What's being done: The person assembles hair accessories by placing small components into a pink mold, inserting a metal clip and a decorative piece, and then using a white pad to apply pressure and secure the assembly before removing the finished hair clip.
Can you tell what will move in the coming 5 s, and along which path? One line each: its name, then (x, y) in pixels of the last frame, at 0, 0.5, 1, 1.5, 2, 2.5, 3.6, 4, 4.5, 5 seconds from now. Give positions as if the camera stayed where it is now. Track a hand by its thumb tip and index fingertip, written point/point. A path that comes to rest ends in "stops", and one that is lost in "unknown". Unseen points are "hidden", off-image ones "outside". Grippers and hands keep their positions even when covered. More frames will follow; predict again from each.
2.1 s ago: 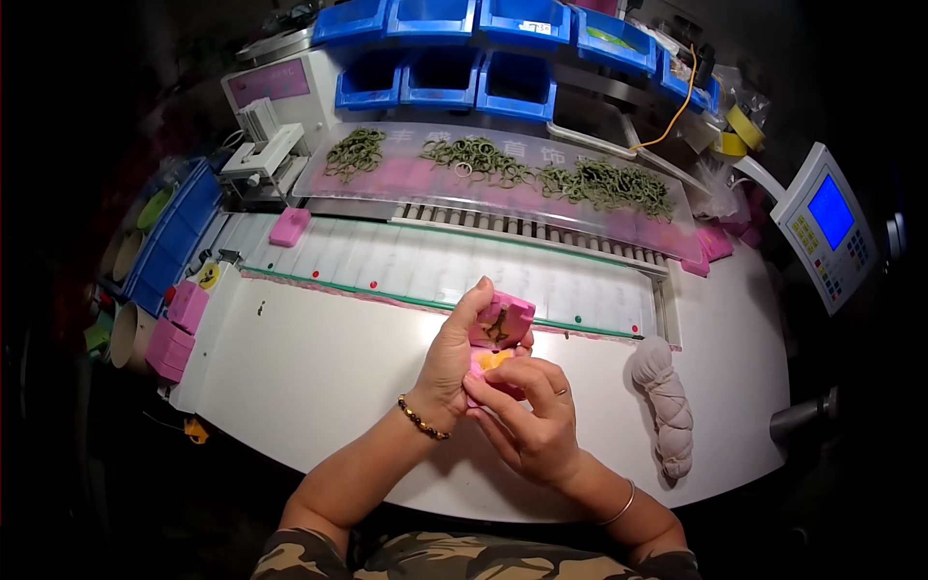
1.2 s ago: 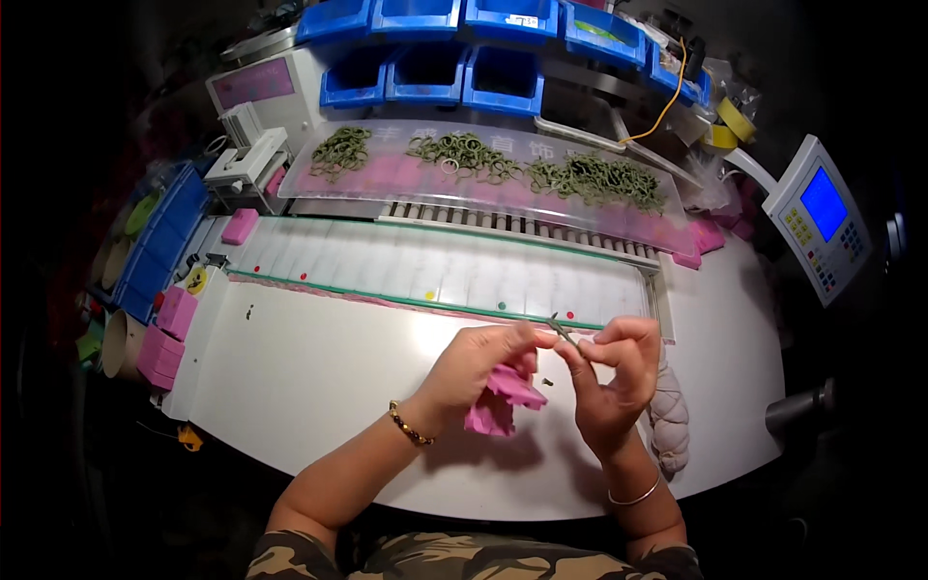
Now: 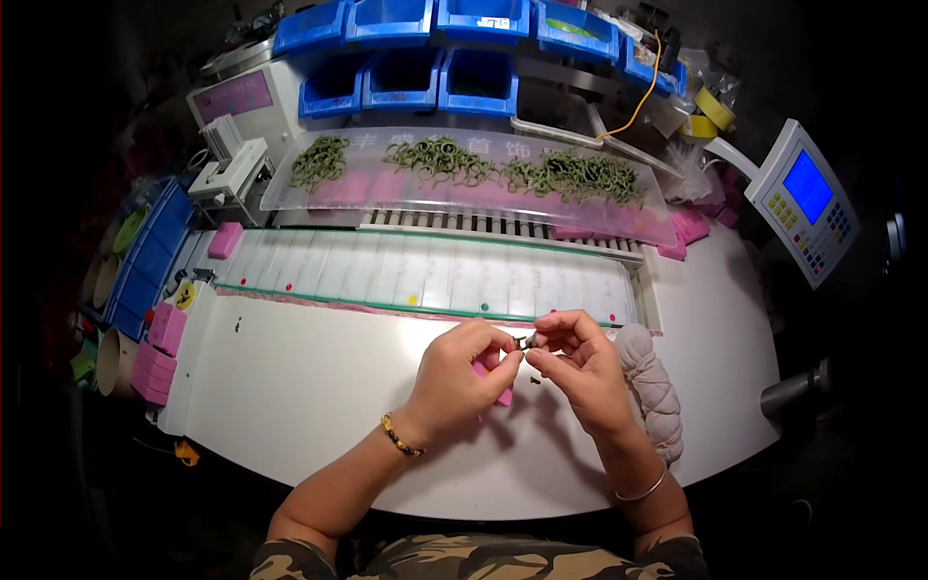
pink rubber mold: (496, 387) (484, 378) (490, 371) (529, 344) (515, 346) (534, 363) (517, 355) (512, 350) (385, 273) (348, 253)
white wrapped cloth pad: (652, 389) (652, 389) (652, 389) (652, 389) (638, 374) (579, 388) (643, 396) stops
small green molded piece: (523, 344) (566, 158) hidden hidden hidden hidden hidden hidden hidden hidden
left hand: (516, 357)/(511, 350) (500, 341)/(498, 326) (475, 305)/(483, 322) (506, 285)/(523, 310) (491, 283)/(511, 307) (503, 307)/(516, 325) (501, 327)/(510, 325) (492, 361)/(459, 321) (379, 278)/(372, 265) (363, 277)/(348, 253)
right hand: (531, 354)/(538, 325) (566, 144)/(569, 136) (502, 426)/(492, 386) (518, 398)/(502, 359) (633, 397)/(637, 337) (577, 410)/(541, 381) (536, 364)/(536, 321) (522, 357)/(535, 341) (532, 363)/(534, 320) (679, 320)/(675, 300)

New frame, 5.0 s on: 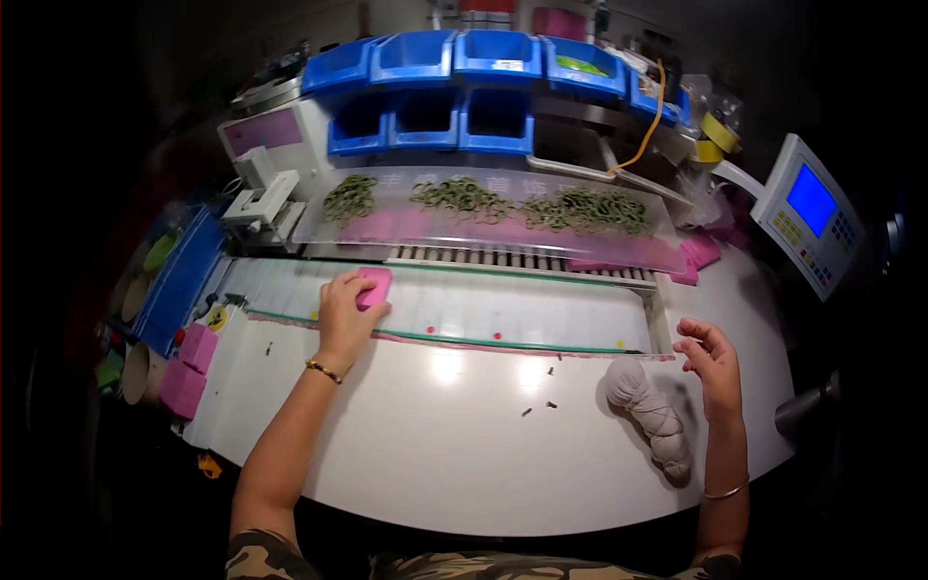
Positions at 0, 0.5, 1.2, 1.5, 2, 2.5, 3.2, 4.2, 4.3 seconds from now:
pink rubber mold: (373, 287) (342, 266) stops
pink mold with red character: hidden (680, 260) (680, 260) (674, 253) (687, 299) (657, 371) (507, 393) stops
pink mold with yellow dot and red character: hidden hidden (683, 248) (683, 251) (708, 296) (690, 373) (560, 389) stops
pink mold with blue and yellow cavity: hidden hidden (702, 245) (700, 245) (726, 291) (715, 375) (609, 392) stops
left hand: (385, 310)/(370, 287) (476, 319)/(469, 282) (635, 268)/(638, 239) (644, 266)/(646, 251) (671, 328)/(670, 306) (625, 384)/(637, 353) (436, 338)/(427, 337) stops
right hand: (685, 341)/(681, 322) (678, 330)/(682, 316) (680, 264)/(691, 259) (688, 238)/(701, 233) (712, 292)/(719, 285) (695, 373)/(709, 361) (533, 237)/(536, 207) (533, 236)/(534, 231) (533, 241)/(534, 236)

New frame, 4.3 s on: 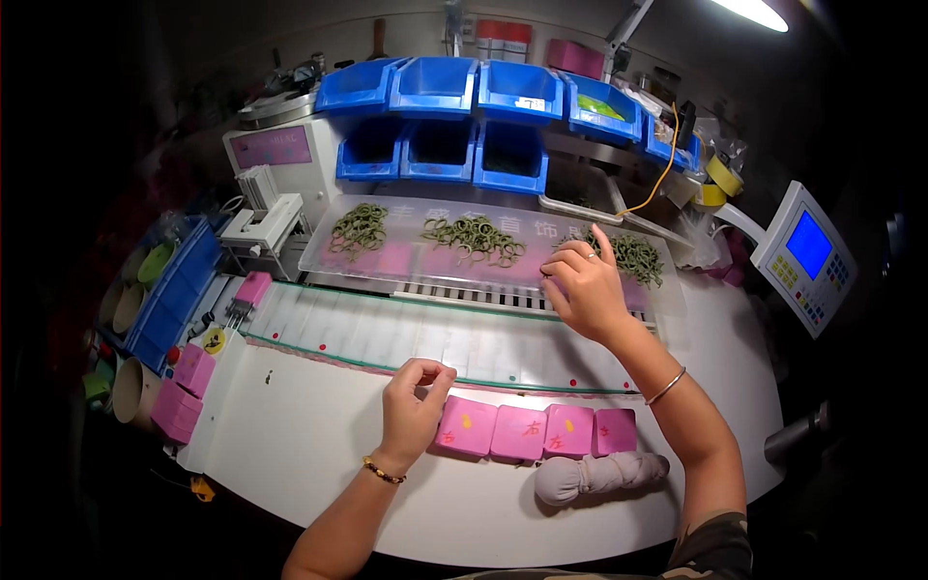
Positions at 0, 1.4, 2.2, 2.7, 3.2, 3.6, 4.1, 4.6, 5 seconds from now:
white wrapped cloth pad: (599, 476) (599, 476) (599, 476) (599, 476) (599, 476) (594, 479) (653, 455) (662, 455) (662, 455)
pink mold with yellow dot and red corner mark: (465, 426) (465, 426) (465, 426) (464, 414) (408, 399) (365, 389) stops
pink mold with red character: (519, 432) (519, 432) (519, 432) (524, 428) (467, 407) (413, 403) stops
pink mold with yellow dot and red character: (568, 429) (568, 429) (568, 429) (568, 429) (519, 410) (474, 411) stops
pink mold with blue and yellow cavity: (615, 431) (615, 431) (615, 431) (612, 429) (563, 413) (516, 417) (541, 440) (530, 497) (523, 491)
left hand: (450, 372)/(445, 375) (456, 371)/(452, 375) (444, 367)/(442, 370) (524, 438)/(530, 395) (476, 420)/(481, 375) (505, 443)/(506, 385) (531, 453)/(541, 425) (524, 509)/(539, 480) (512, 462)/(522, 458)
right hand: (549, 283)/(551, 278) (408, 238)/(415, 220) (538, 279)/(538, 257) (631, 449)/(635, 401) (555, 438)/(565, 384) (553, 507)/(543, 446) (629, 452)/(643, 413) (543, 510)/(541, 495) (540, 530)/(541, 518)

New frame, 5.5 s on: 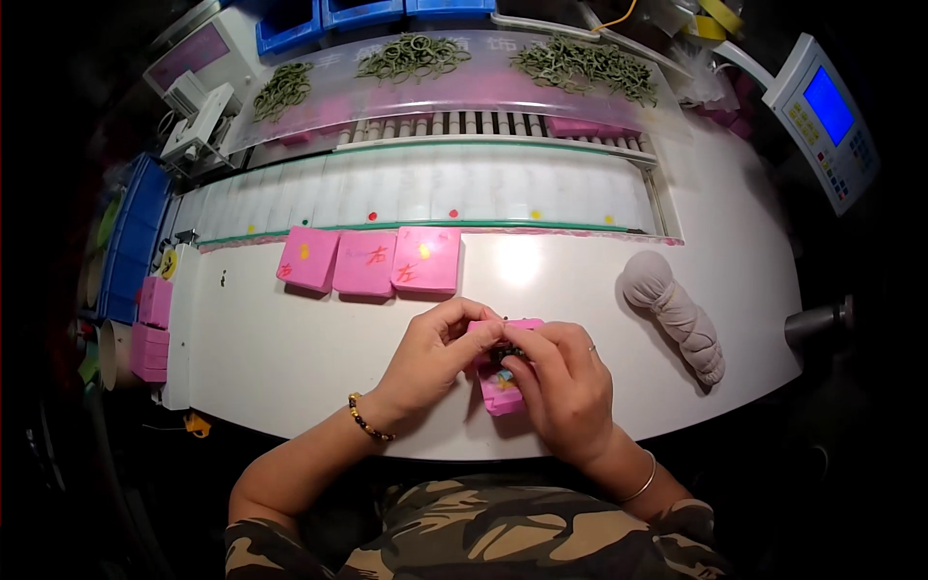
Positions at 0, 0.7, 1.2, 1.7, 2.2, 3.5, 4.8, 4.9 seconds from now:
pink mold with blue and yellow cavity: (508, 368) (505, 369) (530, 340) (521, 357) stops
green pronged molded piece: (506, 351) (493, 386) (577, 251) (513, 246) (513, 261) (534, 254) hidden hidden
left hand: (496, 325)/(500, 325) (490, 309)/(498, 315) (537, 377)/(543, 362) (524, 254)/(532, 249) (525, 264)/(525, 261) (528, 281)/(518, 211) (511, 267)/(502, 246) (535, 301)/(523, 277)
right hand: (515, 358)/(519, 333) (513, 395)/(508, 384) (599, 251)/(596, 240) (552, 255)/(546, 244) (544, 270)/(549, 258) (558, 258)/(559, 261) (618, 45)/(613, 30) (634, 164)/(630, 135)

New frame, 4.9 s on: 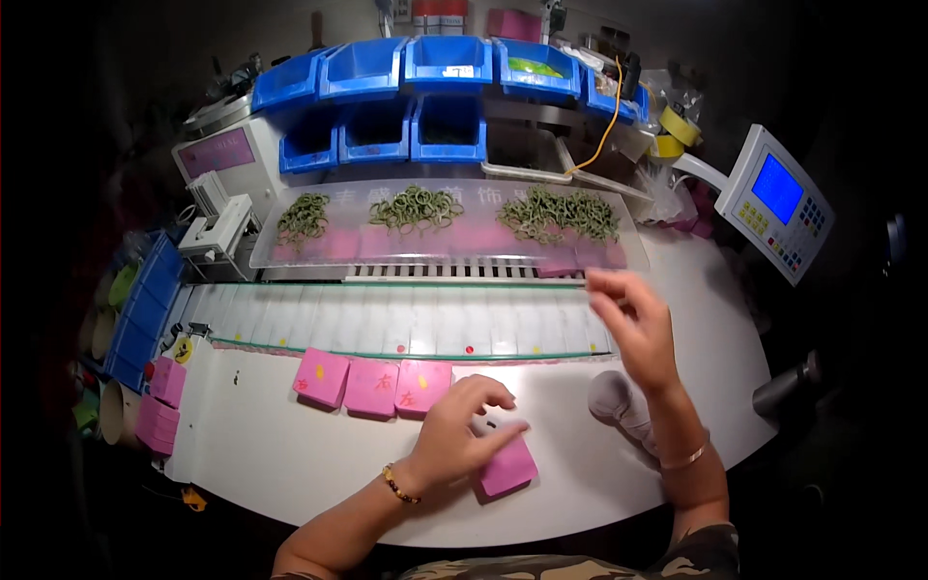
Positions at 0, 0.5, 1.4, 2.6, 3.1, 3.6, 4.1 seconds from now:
white wrapped cloth pad: (634, 419) (634, 419) (634, 419) (571, 465) (567, 402) (609, 397) (632, 406)
pink mold with blue and yellow cavity: (506, 464) (528, 447) (518, 435) (520, 430) (521, 436) (525, 427) (531, 424)
left hand: (514, 418)/(504, 400) (529, 446)/(519, 429) (506, 493)/(510, 386) (511, 486)/(508, 372) (511, 489)/(489, 367) (511, 458)/(478, 356) (512, 438)/(505, 393)
right hand: (594, 303)/(591, 278) (531, 492)/(539, 434) (543, 489)/(540, 467) (571, 477)/(541, 455) (559, 431)/(532, 398) (597, 420)/(584, 381) (546, 437)/(547, 411)

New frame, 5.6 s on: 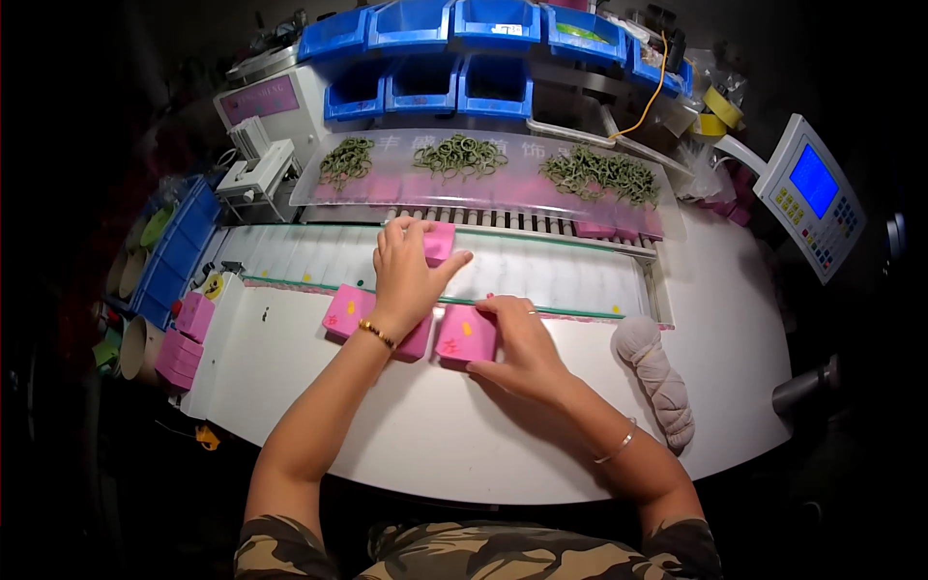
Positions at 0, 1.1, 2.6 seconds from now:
pink mold with yellow dot and red character: (467, 333) (531, 400) (529, 405)
pink mold with blue and yellow cavity: (434, 244) (374, 240) (374, 240)
left hand: (458, 258)/(428, 226) (510, 383)/(519, 377) (518, 359)/(530, 361)
right hand: (476, 364)/(482, 308) (551, 445)/(554, 434) (534, 402)/(537, 384)

